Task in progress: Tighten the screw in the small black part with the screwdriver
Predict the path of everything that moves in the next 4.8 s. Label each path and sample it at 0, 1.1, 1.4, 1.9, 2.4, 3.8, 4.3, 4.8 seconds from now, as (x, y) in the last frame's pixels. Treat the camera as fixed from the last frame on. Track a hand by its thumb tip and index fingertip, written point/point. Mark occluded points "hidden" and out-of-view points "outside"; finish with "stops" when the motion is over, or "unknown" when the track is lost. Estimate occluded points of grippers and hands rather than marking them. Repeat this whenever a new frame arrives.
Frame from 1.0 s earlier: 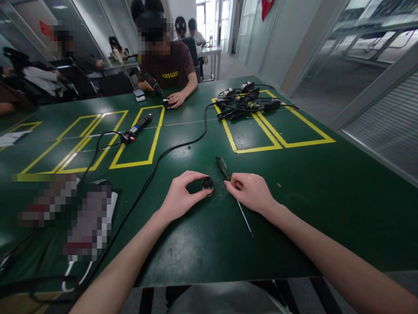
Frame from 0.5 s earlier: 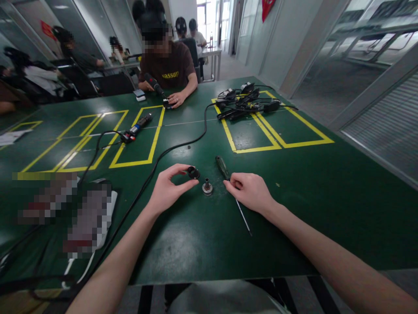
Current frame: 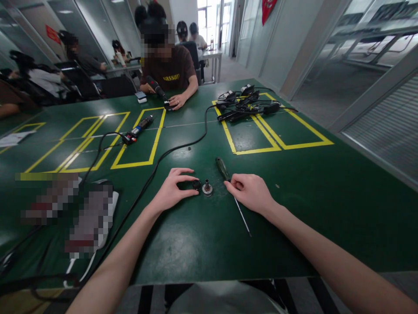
small black plastic part: (197, 185) (197, 188) (197, 190) (193, 182) (149, 157) hidden (121, 154) hidden
round metal base with stem: (207, 188) (207, 188) (208, 188) (201, 180) (155, 154) hidden (140, 158) (140, 158)
left hand: (199, 193)/(198, 182) (213, 203)/(211, 183) (214, 201)/(211, 188) (209, 189)/(203, 184) (163, 158)/(157, 156) unknown
right hand: (225, 183)/(237, 193) (231, 176)/(242, 187) (231, 176)/(241, 188) (230, 176)/(239, 188) (222, 184)/(233, 193) (242, 176)/(248, 185) stops

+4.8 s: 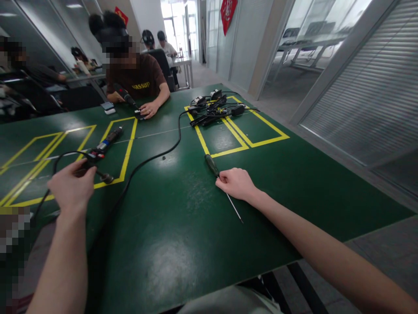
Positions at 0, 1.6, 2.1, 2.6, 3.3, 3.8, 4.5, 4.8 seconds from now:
green-handled screwdriver: (219, 177) (219, 177) (218, 177) (218, 177) (219, 177) (213, 160) (144, 179) (158, 166)
right hand: (219, 179)/(225, 188) (219, 180)/(225, 188) (218, 179)/(225, 188) (217, 179)/(225, 188) (217, 178)/(225, 187) (202, 163)/(209, 175) (215, 203)/(207, 186) (206, 204)/(205, 198)

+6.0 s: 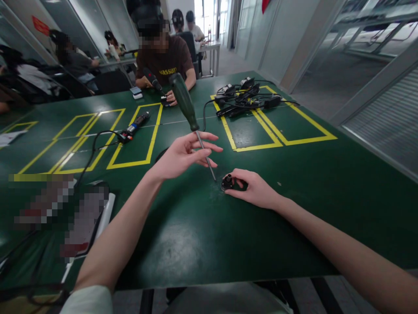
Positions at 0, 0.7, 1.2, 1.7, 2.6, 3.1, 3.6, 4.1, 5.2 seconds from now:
green-handled screwdriver: (195, 129) (210, 139) (211, 141) (219, 141) (219, 138) (224, 139) (228, 140) (222, 138) (224, 140)
left hand: (215, 152)/(216, 139) (222, 162)/(227, 155) (224, 163)/(229, 156) (228, 166)/(237, 161) (226, 168)/(232, 167) (229, 166)/(231, 165) (232, 168)/(226, 165) (230, 164)/(224, 160) (230, 160)/(230, 159)

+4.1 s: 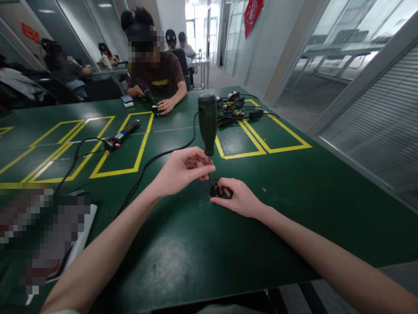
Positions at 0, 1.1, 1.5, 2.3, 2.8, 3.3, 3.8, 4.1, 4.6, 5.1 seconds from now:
left hand: (217, 171)/(211, 167) (216, 167)/(217, 167) (221, 169)/(216, 160) (220, 169)/(220, 170) (222, 172)/(218, 165) (219, 171)/(211, 165) (219, 168)/(219, 165) (224, 175)/(211, 165) (219, 172)/(224, 167) (227, 176)/(210, 164)

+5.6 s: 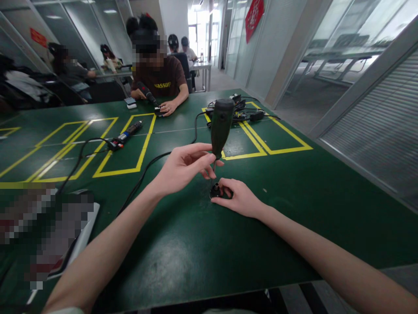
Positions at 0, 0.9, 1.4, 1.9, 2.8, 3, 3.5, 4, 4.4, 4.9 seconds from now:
green-handled screwdriver: (217, 150) (219, 149) (209, 153) (212, 149) (217, 153) (201, 150) (218, 152) (194, 151) (213, 154) (190, 151)
left hand: (222, 158)/(219, 154) (218, 158)/(225, 147) (229, 169)/(210, 152) (219, 160)/(221, 151) (224, 173)/(219, 155) (223, 170)/(212, 153) (221, 165)/(220, 154) (224, 167)/(199, 151) (221, 166)/(223, 158) (219, 151)/(209, 151)

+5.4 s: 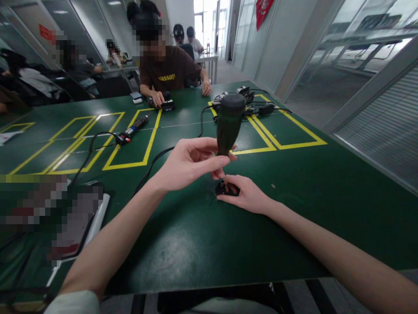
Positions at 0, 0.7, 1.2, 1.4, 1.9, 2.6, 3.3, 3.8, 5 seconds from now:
left hand: (238, 164)/(232, 156) (233, 160)/(230, 153) (231, 154)/(234, 148) (236, 163)/(226, 153) (234, 156)/(233, 150) (237, 156)/(229, 151) (238, 157)/(223, 144) (234, 152)/(227, 144) (215, 130)/(223, 145)

